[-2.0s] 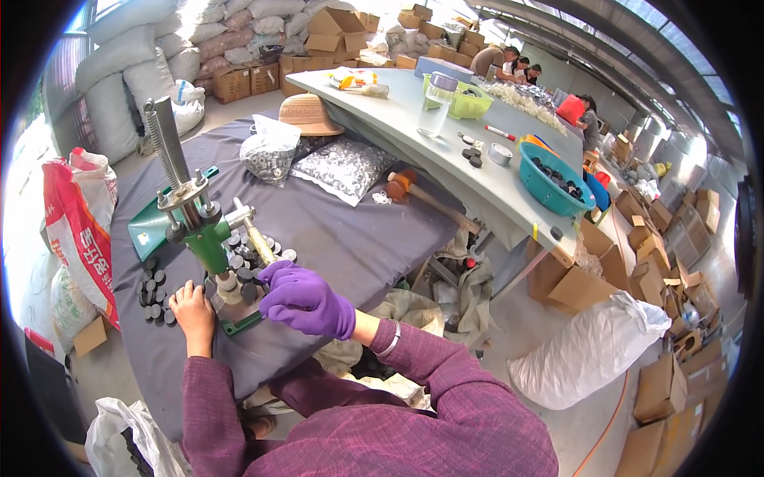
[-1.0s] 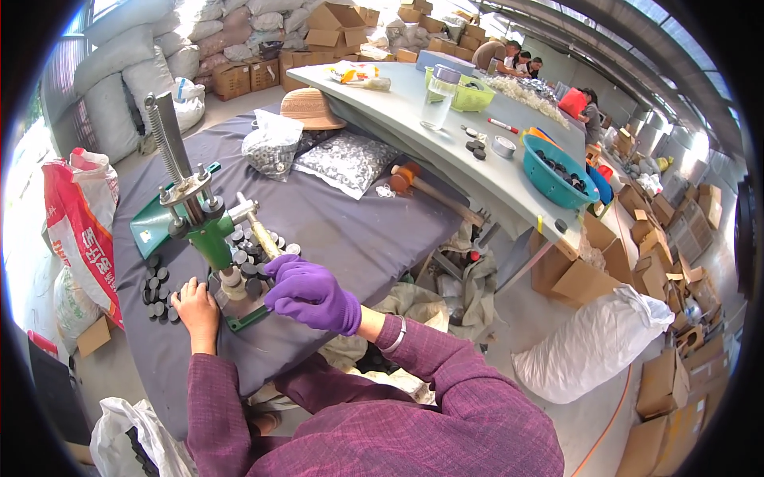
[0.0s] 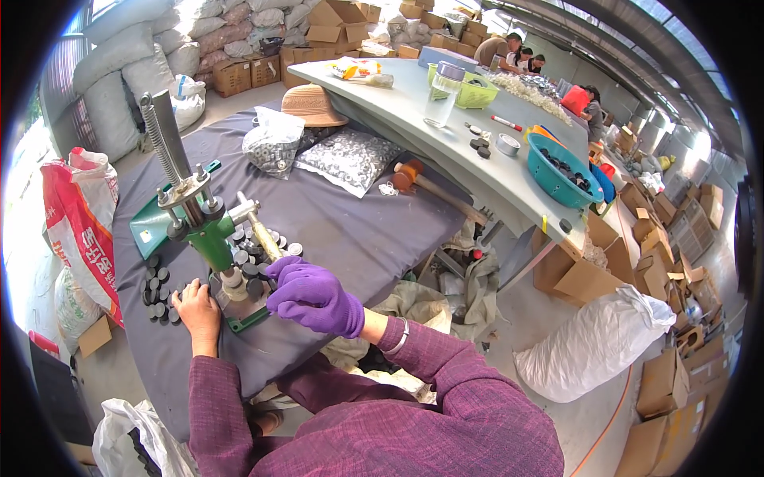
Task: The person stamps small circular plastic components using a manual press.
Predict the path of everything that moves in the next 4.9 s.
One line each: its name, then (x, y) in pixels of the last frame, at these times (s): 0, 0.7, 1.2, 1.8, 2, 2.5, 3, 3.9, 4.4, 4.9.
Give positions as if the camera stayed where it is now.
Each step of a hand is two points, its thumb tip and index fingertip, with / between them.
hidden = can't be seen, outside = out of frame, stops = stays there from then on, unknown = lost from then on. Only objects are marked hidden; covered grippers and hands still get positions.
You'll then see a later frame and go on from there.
press lever with red knob: (267, 241) (268, 243) (261, 246) (245, 244) (244, 240) (244, 240) (254, 250) (237, 230) stops
round black plastic cap: hidden hidden (203, 304) (217, 294) (229, 286) (239, 280) hidden hidden hidden hidden
round black plastic cap: hidden hidden hidden hidden hidden hidden hidden (184, 303) (224, 291) (235, 283)
left hand: (205, 296)/(204, 287) (207, 296)/(206, 287) (204, 309)/(205, 299) (228, 300)/(205, 275) (241, 292)/(210, 263) (247, 281)/(206, 258) (198, 294)/(193, 283) (204, 305)/(195, 296) (230, 296)/(205, 271) (245, 282)/(207, 262)
right hand: (282, 311)/(274, 308) (283, 312)/(281, 310) (288, 298)/(281, 298) (283, 264)/(272, 273) (279, 247)/(264, 258) (281, 248)/(268, 260) (286, 298)/(285, 303) (264, 185)/(246, 209) (268, 184)/(247, 208) (281, 205)/(261, 234)

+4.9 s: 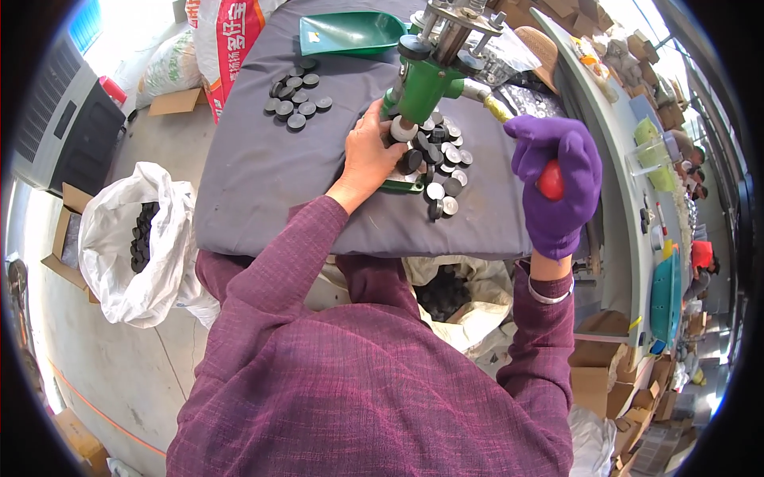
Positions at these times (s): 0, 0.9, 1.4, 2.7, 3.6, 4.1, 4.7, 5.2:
press lever with red knob: (500, 112) (522, 122) (531, 122) (534, 118) (536, 119) (528, 107) (510, 108) (494, 136)
round black plastic cap: hidden hidden (310, 132) (309, 135) (311, 135) (324, 139) (394, 139) hidden
left hand: (404, 147)/(382, 100) (305, 141)/(304, 117) (307, 140)/(307, 122) (309, 143)/(307, 125) (310, 143)/(308, 125) (335, 141)/(328, 113) (400, 149)/(384, 103) (383, 131)/(382, 106)
right hand: (575, 136)/(528, 135) (513, 154)/(492, 155) (553, 94)/(522, 107) (563, 96)/(523, 96) (566, 99)/(528, 101) (593, 109)/(548, 101) (586, 116)/(538, 111) (481, 210)/(477, 205)

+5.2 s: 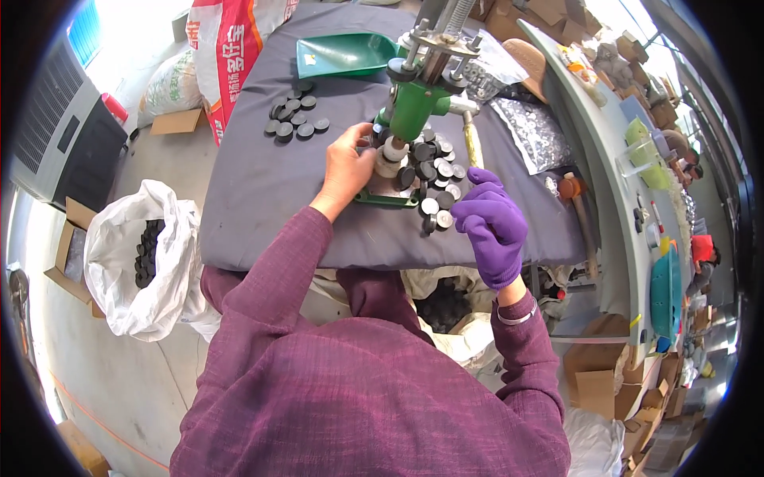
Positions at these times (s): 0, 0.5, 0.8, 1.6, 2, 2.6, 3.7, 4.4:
press lever with red knob: (474, 148) (500, 125) (489, 118) (507, 88) (512, 79) stops
pile of black and silver caps: (434, 179) (434, 179) (434, 179) (434, 179) (434, 179) (430, 184) (448, 171) (446, 182)
left hand: (372, 149)/(370, 125) (370, 108)/(377, 118) (365, 114)/(373, 121) (368, 117)/(375, 111) (350, 150)/(351, 144) (353, 153)/(352, 148) (430, 245)/(450, 205) (447, 238)/(458, 200)
right hand: (465, 218)/(462, 213) (528, 104)/(501, 110) (518, 104)/(493, 104) (583, 36)/(513, 31) (472, 105)/(468, 101) (410, 140)/(409, 135) (487, 142)/(494, 134) (452, 179)/(446, 172)

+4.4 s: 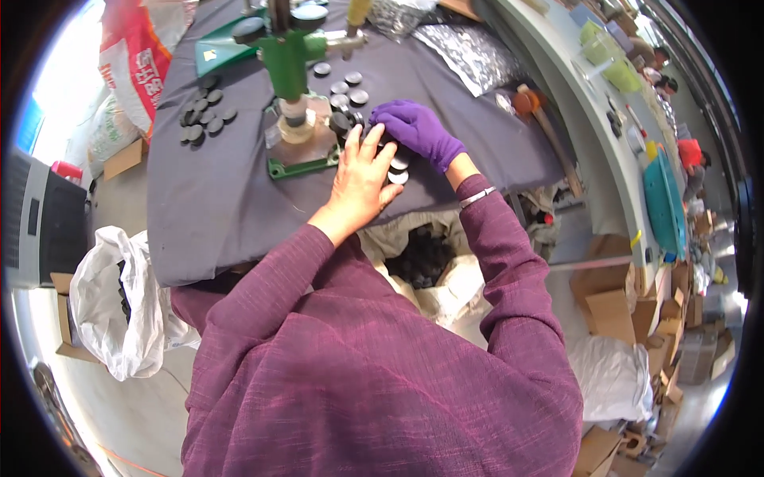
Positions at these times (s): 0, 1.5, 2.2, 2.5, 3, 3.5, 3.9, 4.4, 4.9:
pile of black and silver caps: (368, 129) (352, 123) (386, 154) (386, 148) (352, 167) (428, 213) (428, 257) stops
left hand: (395, 189)/(394, 145) (348, 189)/(350, 165) (360, 188)/(359, 155) (388, 197)/(378, 149) (368, 190)/(353, 150) (426, 238)/(431, 194) (438, 256)/(458, 227) (264, 157)/(263, 142) (224, 98)/(214, 90)
right hand: (384, 124)/(378, 119) (324, 71)/(328, 72) (375, 130)/(370, 120) (375, 123)/(372, 111) (353, 149)/(346, 136) (434, 197)/(426, 180) (480, 173)/(482, 160) (448, 236)/(445, 225) (394, 169)/(399, 155)

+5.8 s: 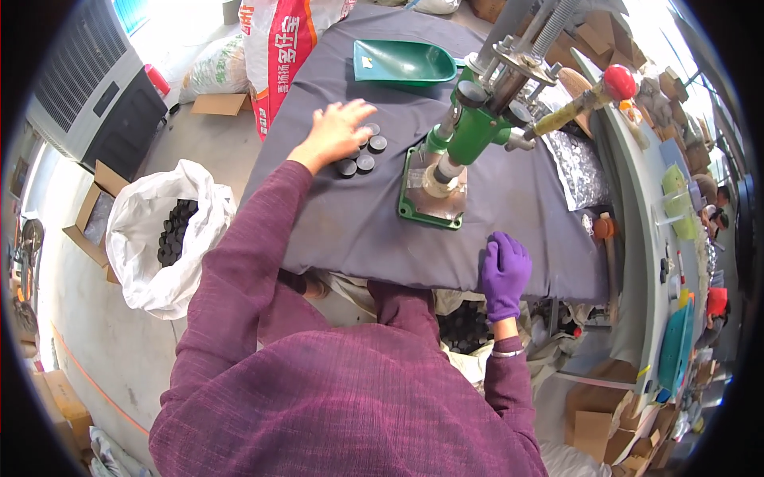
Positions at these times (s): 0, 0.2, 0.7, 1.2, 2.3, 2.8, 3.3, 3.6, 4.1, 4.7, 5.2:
press lever with red knob: (569, 112) (569, 112) (569, 112) (569, 112) (526, 194) (544, 155) (573, 124) (565, 117) (568, 130) (527, 189) (561, 146)
round black plastic cap: hidden hidden (380, 164) (430, 174) (488, 192) stops
round black plastic cap: hidden hidden hidden (348, 169) (348, 169) (348, 169) (362, 169) (365, 174) (445, 181) (465, 196) (484, 210)
round black plastic cap: hidden hidden hidden hidden hidden hidden (307, 179) (307, 179) (307, 179) (307, 179) (329, 185)
left hand: (366, 131)/(369, 112) (362, 152)/(363, 141) (384, 173)/(381, 157) (432, 185)/(431, 139) (442, 185)/(431, 136) (341, 166)/(337, 153) (360, 175)/(356, 159) (366, 177)/(364, 161) (440, 185)/(436, 146) (412, 180)/(411, 146) (331, 200)/(332, 180)
right hand: (493, 248)/(498, 238) (496, 249)/(501, 238) (545, 221)/(542, 206) (632, 131)/(619, 106) (523, 257)/(517, 238) (597, 140)/(590, 109) (643, 65)/(618, 42) (635, 53)/(604, 32) (649, 81)/(617, 49) (527, 252)/(523, 233) (637, 129)/(613, 105)

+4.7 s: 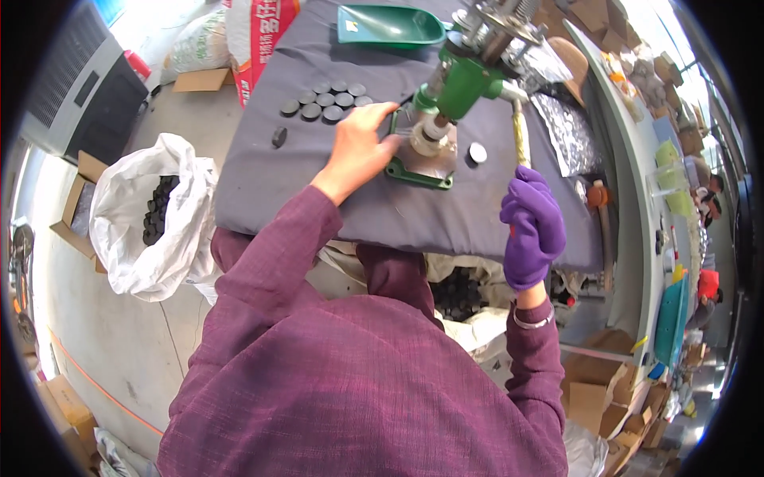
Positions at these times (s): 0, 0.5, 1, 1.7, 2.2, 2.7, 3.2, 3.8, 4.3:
press lever with red knob: (522, 143) (556, 100) (559, 99) (551, 118) (527, 138) (560, 93) (562, 94) (522, 143) (548, 107)
round black plastic cap: (456, 147) (477, 161) stops
round black plastic cap: (279, 137) (306, 141) (332, 146) (431, 133) (463, 148) stops
round black plastic cap: (333, 113) (333, 113) (333, 113) (333, 113) (340, 121) (348, 129) (421, 140) (420, 130) (462, 120)
left hand: (398, 137)/(396, 102) (313, 162)/(313, 141) (340, 154)/(334, 115) (433, 140)/(416, 93) (340, 125)/(341, 111) (346, 138)/(345, 121) (418, 151)/(418, 112) (419, 138)/(411, 98) (293, 117)/(290, 99)
right hand: (524, 207)/(520, 186) (637, 84)/(612, 59) (647, 85)/(608, 40) (631, 139)/(600, 88) (533, 203)/(527, 178) (635, 65)/(599, 27) (644, 69)/(598, 24) (514, 213)/(510, 193) (630, 104)/(594, 67)

